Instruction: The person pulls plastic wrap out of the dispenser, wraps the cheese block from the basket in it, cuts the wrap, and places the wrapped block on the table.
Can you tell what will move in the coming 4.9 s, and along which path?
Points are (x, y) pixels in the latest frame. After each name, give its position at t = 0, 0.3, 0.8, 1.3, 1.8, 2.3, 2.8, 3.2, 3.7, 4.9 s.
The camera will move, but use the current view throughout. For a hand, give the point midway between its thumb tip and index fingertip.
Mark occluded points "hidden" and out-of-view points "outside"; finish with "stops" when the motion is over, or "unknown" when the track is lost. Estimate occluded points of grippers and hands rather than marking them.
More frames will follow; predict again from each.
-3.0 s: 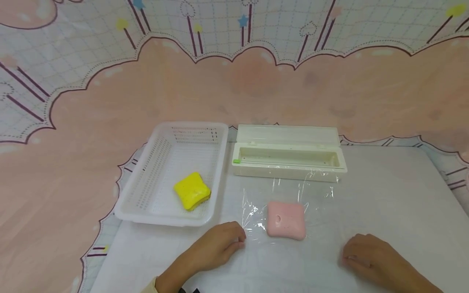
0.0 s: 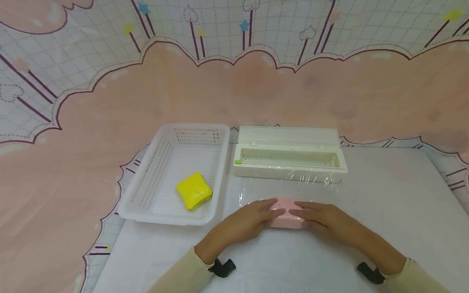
pink cheese block: (287, 213) (288, 201) (289, 190) (288, 184) (288, 184) stops
clear plastic wrap sheet: (289, 199) (290, 194) (290, 188) (288, 184) (288, 184) (287, 184) stops
left hand: (275, 217) (276, 202) (273, 185) (272, 176) (274, 178) (274, 177) (255, 173) (236, 170) (236, 165) (236, 164)
right hand: (291, 217) (291, 198) (290, 184) (292, 178) (291, 179) (291, 179) (286, 171) (254, 161) (239, 160) (240, 162)

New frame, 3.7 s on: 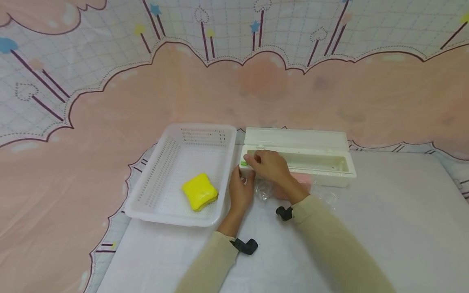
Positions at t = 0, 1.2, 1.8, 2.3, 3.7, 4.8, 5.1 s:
right hand: (245, 161) (247, 163) (245, 163) (245, 163) (281, 167) (296, 166) (308, 167)

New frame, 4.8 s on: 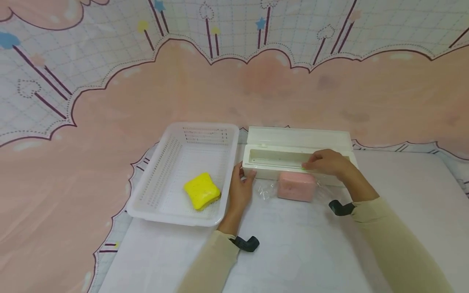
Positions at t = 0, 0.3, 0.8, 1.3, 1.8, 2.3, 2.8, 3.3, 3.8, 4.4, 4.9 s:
pink cheese block: (296, 186) (296, 186) (296, 186) (296, 186) (296, 186) (296, 186) (296, 186) (298, 186) (302, 192) (303, 202) (305, 221)
clear plastic wrap sheet: (296, 189) (296, 189) (296, 189) (296, 189) (296, 189) (296, 189) (296, 189) (300, 188) (304, 192) (305, 201) (302, 225)
green slide cutter: hidden hidden hidden (340, 168) (348, 169) (352, 170) (356, 171) stops
left hand: (245, 165) (245, 165) (245, 165) (246, 165) (246, 165) (245, 165) (249, 164) (281, 179) (284, 182) (285, 190) (287, 204)
right hand: (300, 166) (311, 167) (330, 163) (340, 158) (344, 159) (347, 162) (349, 183) (323, 190) (312, 192) (311, 200) (314, 205)

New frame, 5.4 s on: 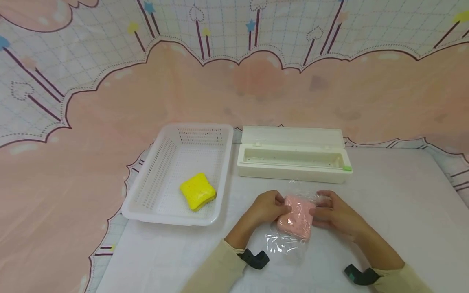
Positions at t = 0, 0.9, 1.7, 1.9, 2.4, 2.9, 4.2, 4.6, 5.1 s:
pink cheese block: (296, 216) (290, 209) (291, 210) (291, 210) (290, 209) (291, 215) stops
clear plastic wrap sheet: (294, 221) (289, 215) (290, 216) (290, 216) (289, 212) (290, 211) (291, 211) (291, 211) (287, 210)
left hand: (282, 207) (273, 199) (270, 250) (271, 247) (278, 232) (281, 223) (283, 234) (282, 235) (275, 229)
right hand: (307, 201) (296, 205) (297, 234) (296, 235) (298, 237) (295, 228) (297, 235) (299, 235) (311, 224)

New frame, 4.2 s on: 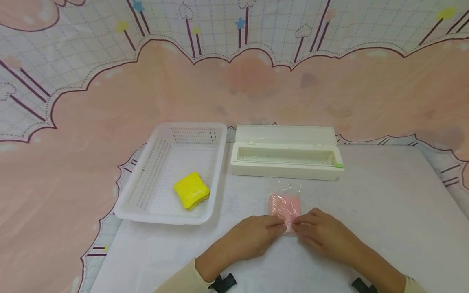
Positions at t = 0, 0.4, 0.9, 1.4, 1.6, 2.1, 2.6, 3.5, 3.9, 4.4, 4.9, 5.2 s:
pink cheese block: (285, 213) (285, 214) (283, 211) (283, 211) (282, 211) (281, 210) (281, 207) (279, 204) stops
left hand: (276, 232) (275, 233) (268, 226) (278, 221) (279, 219) (276, 216) (268, 216) (263, 206) (266, 210) (266, 210) (269, 228) (267, 220)
right hand: (290, 232) (292, 233) (304, 221) (305, 220) (303, 221) (304, 222) (303, 222) (303, 224) (300, 225) (287, 233) (279, 229) (278, 224)

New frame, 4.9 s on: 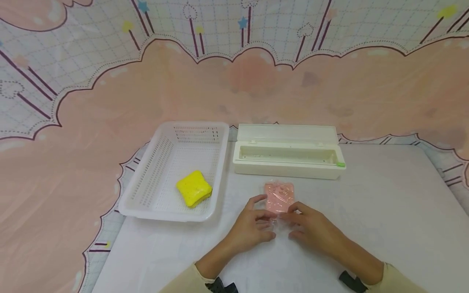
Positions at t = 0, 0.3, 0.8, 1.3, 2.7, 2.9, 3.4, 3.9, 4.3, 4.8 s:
pink cheese block: (279, 199) (279, 200) (280, 201) (278, 201) (278, 210) (279, 214) (280, 215) (284, 218) (304, 209) (346, 195)
clear plastic wrap sheet: (279, 205) (279, 204) (280, 201) (278, 201) (278, 210) (279, 214) (280, 215) (284, 218) (304, 209) (346, 195)
left hand: (271, 226) (269, 218) (269, 202) (266, 186) (266, 208) (268, 210) (266, 205) (275, 204) (290, 199) (330, 191)
right hand: (281, 227) (280, 222) (281, 208) (278, 210) unknown

